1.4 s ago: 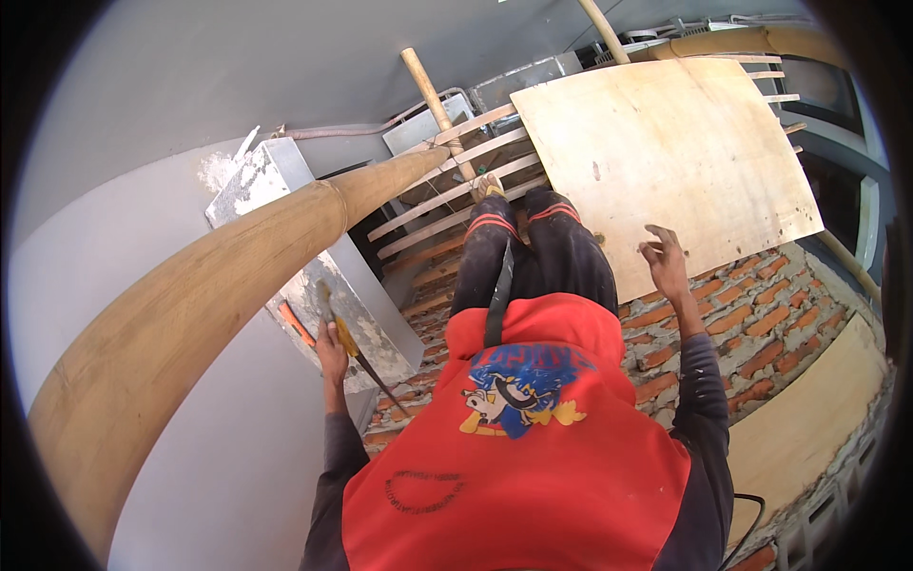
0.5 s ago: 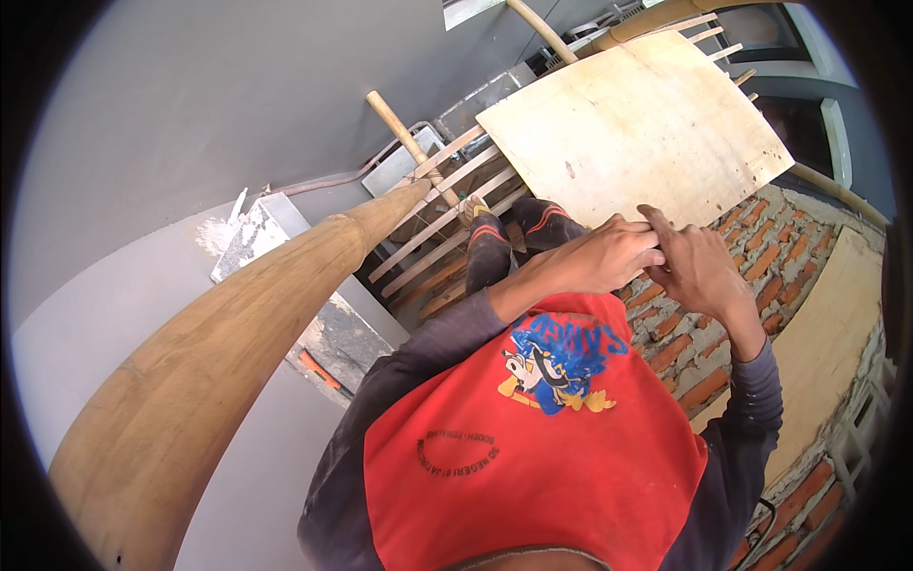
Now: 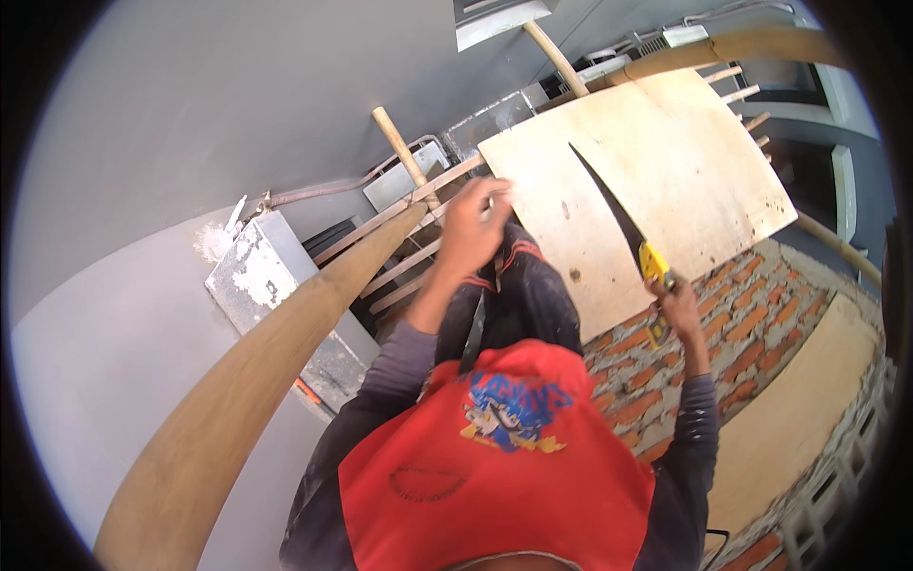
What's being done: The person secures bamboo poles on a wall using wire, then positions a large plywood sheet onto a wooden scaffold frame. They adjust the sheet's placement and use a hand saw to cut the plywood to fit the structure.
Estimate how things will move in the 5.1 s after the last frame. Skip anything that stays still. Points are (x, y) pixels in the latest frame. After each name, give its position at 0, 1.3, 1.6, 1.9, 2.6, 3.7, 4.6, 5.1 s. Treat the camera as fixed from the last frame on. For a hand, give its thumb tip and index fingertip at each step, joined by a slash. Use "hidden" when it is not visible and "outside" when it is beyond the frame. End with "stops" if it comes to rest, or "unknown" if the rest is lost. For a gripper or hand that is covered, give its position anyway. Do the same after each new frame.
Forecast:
hand saw with yellow handle: (638, 246) (526, 162) (526, 167) (525, 168) (523, 166) (525, 168) (517, 158) (516, 156)
left hand: (510, 199)/(508, 189) (493, 137)/(486, 143) (499, 135)/(489, 144) stops
right hand: (652, 281)/(654, 279) (537, 173)/(542, 170) (538, 179)/(543, 175) (536, 183)/(540, 177) (533, 178)/(537, 172) (534, 180)/(538, 174) (527, 169)/(530, 164) (526, 166)/(529, 160)

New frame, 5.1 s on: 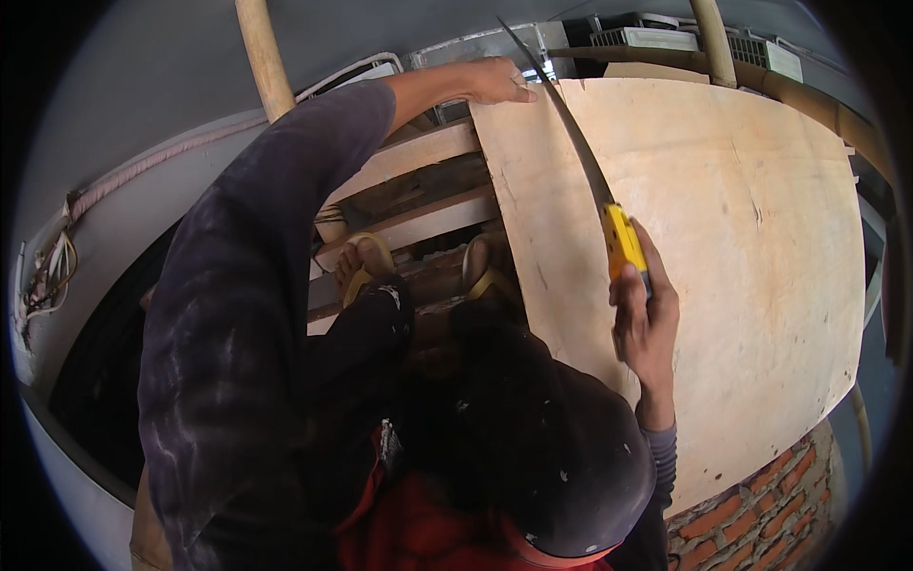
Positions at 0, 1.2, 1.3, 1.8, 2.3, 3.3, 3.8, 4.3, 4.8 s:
hand saw with yellow handle: (602, 197) (597, 203) (598, 204) (587, 193) (593, 185) (604, 216) (601, 201) (598, 201) (587, 172)
left hand: (534, 104)/(515, 97) (540, 80)/(511, 87) (539, 80)/(508, 88) (537, 108)/(515, 98) (528, 119)/(516, 92) (530, 82)/(504, 88) (535, 86)/(516, 92) stops
right hand: (633, 263)/(634, 226) (621, 274)/(627, 239) (625, 274)/(629, 240) (617, 263)/(620, 228) (625, 259)/(626, 223) (630, 291)/(633, 248) (628, 275)/(629, 235) (627, 273)/(627, 233) (618, 230)/(613, 198)

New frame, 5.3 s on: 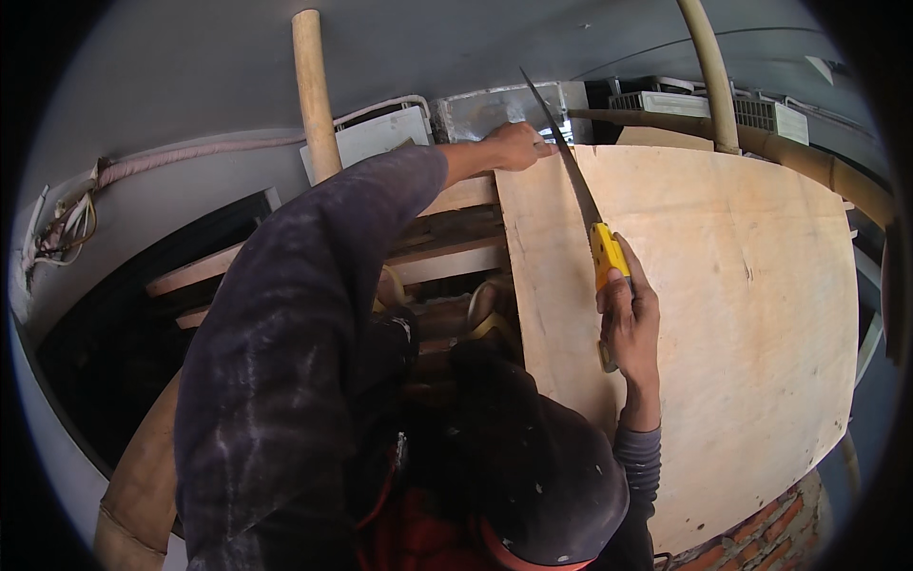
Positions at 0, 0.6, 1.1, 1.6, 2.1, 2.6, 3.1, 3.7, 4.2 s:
hand saw with yellow handle: (593, 221) (599, 237) (600, 247) (606, 254) (610, 265) (600, 259) (605, 255) (596, 230) (600, 241)
left hand: (559, 148)/(541, 151) (553, 166)/(534, 152) (549, 176)/(533, 151) (546, 176)/(529, 151) (539, 183)/(533, 152) (540, 183)/(533, 156) (539, 180)/(532, 156) (539, 183)/(532, 160) (534, 177)/(528, 149)
right hand: (621, 273)/(617, 247) (624, 294)/(623, 262) (627, 307)/(627, 273) (632, 315)/(632, 281) (641, 326)/(635, 296) (628, 319)/(625, 287) (634, 314)/(630, 282) (619, 280)/(614, 256) (623, 293)/(619, 266)

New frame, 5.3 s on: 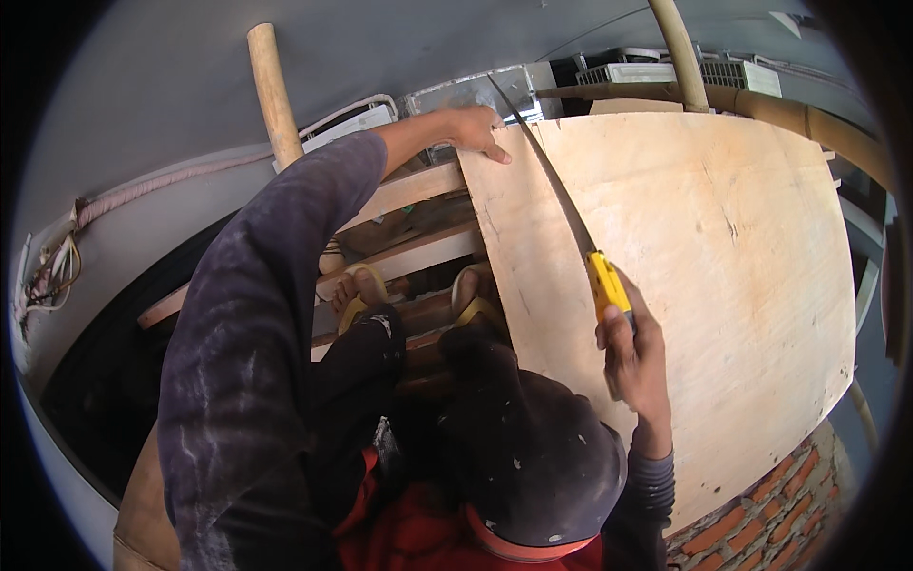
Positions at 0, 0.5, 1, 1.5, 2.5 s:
hand saw with yellow handle: (585, 244) (586, 244) (588, 255) (587, 235) (599, 260)
right hand: (613, 306)/(614, 271) (617, 322)/(619, 279) (621, 332)/(624, 287) (627, 304)/(622, 264) (636, 326)/(630, 287)

